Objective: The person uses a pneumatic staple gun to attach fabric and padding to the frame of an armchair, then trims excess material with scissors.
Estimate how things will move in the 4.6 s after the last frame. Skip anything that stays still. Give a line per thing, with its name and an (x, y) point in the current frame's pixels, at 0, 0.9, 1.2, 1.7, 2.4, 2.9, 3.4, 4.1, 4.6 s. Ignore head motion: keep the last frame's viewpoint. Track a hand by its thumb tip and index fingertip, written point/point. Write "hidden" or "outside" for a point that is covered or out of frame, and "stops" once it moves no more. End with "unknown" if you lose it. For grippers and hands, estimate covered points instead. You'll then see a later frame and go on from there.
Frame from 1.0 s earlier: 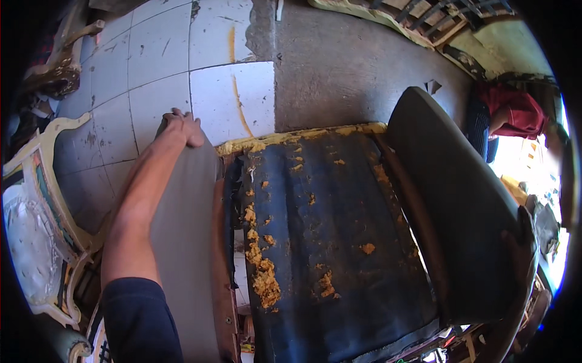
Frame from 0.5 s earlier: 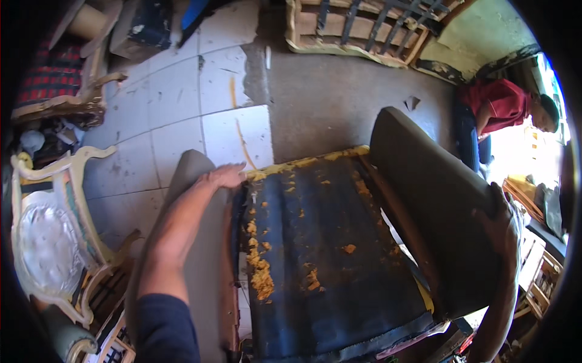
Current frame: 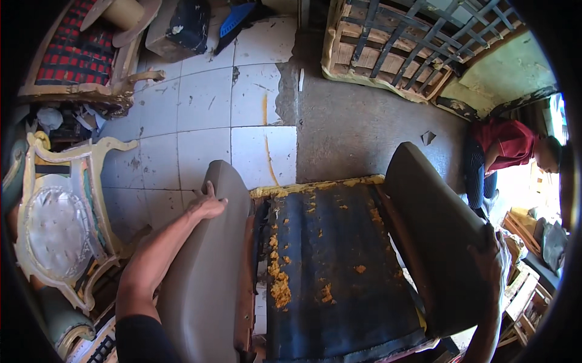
stripped armchair with grey armrests: (335, 266) (332, 267) (343, 262) (339, 268) (353, 200) (362, 208) (367, 207) (363, 199) (351, 193)
left hand: (225, 197)/(207, 179) (204, 288)/(173, 242) (226, 244)/(199, 211) (196, 275)/(166, 228) (191, 248)/(151, 198) (211, 245)/(182, 199) (223, 238)/(198, 195) (234, 235)/(211, 193) (228, 232)/(208, 193)
right hand: (475, 248)/(494, 221) (453, 232)/(467, 213) (447, 222)/(458, 201) (459, 246)/(478, 217) (455, 251)/(482, 234) (447, 262)/(472, 247) (441, 263)/(466, 251) (435, 262)/(459, 250) (423, 266)/(450, 254)

